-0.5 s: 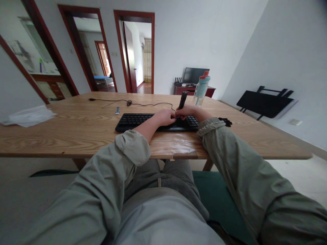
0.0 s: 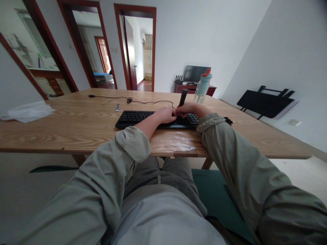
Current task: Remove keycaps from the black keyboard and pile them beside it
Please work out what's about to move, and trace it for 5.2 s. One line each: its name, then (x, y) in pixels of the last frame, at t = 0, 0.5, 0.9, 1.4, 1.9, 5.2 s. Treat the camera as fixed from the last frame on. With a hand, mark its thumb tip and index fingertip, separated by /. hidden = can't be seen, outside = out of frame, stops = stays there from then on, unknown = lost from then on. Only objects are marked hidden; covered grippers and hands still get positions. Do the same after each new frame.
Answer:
long black handheld tool: (182, 100) (181, 99) (193, 96) (198, 95) (201, 94) (245, 113)
left hand: (175, 118)/(176, 119) (175, 118)/(176, 119) (178, 116)/(177, 114) (181, 112)/(180, 107) (177, 111)/(176, 106) (143, 108)/(143, 108)
right hand: (174, 116)/(177, 113) (174, 115)/(178, 111) (178, 107)/(181, 107) (179, 103)/(180, 104) (182, 100)/(182, 104) (241, 119)/(240, 120)

